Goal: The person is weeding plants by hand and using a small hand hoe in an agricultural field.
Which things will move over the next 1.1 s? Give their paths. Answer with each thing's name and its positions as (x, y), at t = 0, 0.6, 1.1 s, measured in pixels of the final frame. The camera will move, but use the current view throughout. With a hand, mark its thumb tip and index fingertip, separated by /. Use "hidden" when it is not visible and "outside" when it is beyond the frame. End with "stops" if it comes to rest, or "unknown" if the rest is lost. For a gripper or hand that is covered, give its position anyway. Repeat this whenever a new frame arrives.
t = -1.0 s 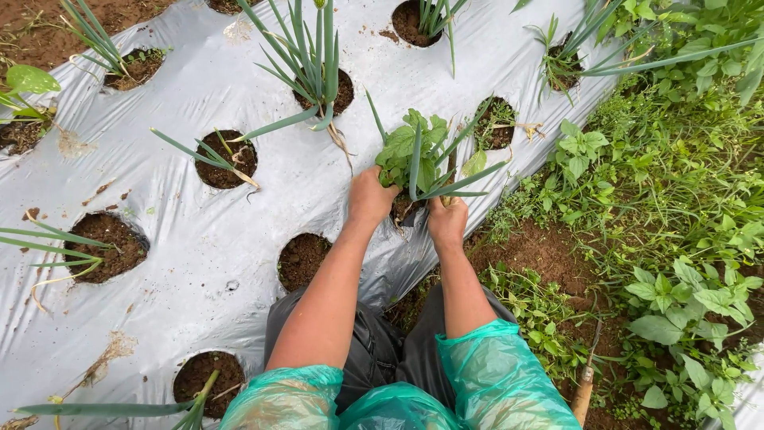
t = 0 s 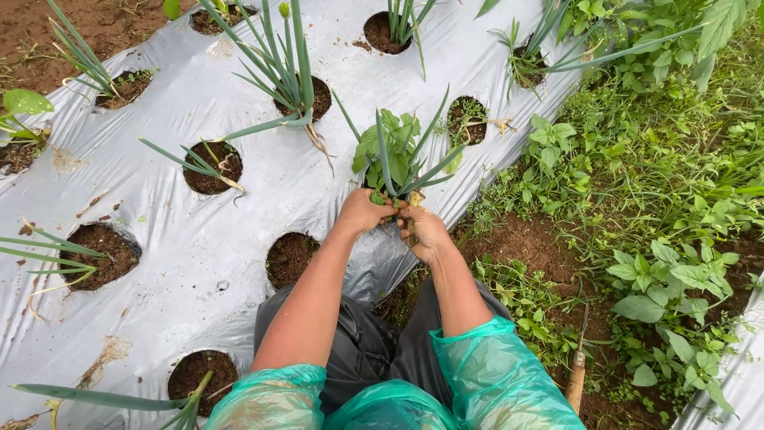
left hand: (394, 210)/(389, 205) (356, 181)/(350, 170) (359, 176)/(353, 166)
right hand: (399, 212)/(402, 207) (423, 183)/(431, 170) (411, 180)/(409, 170)

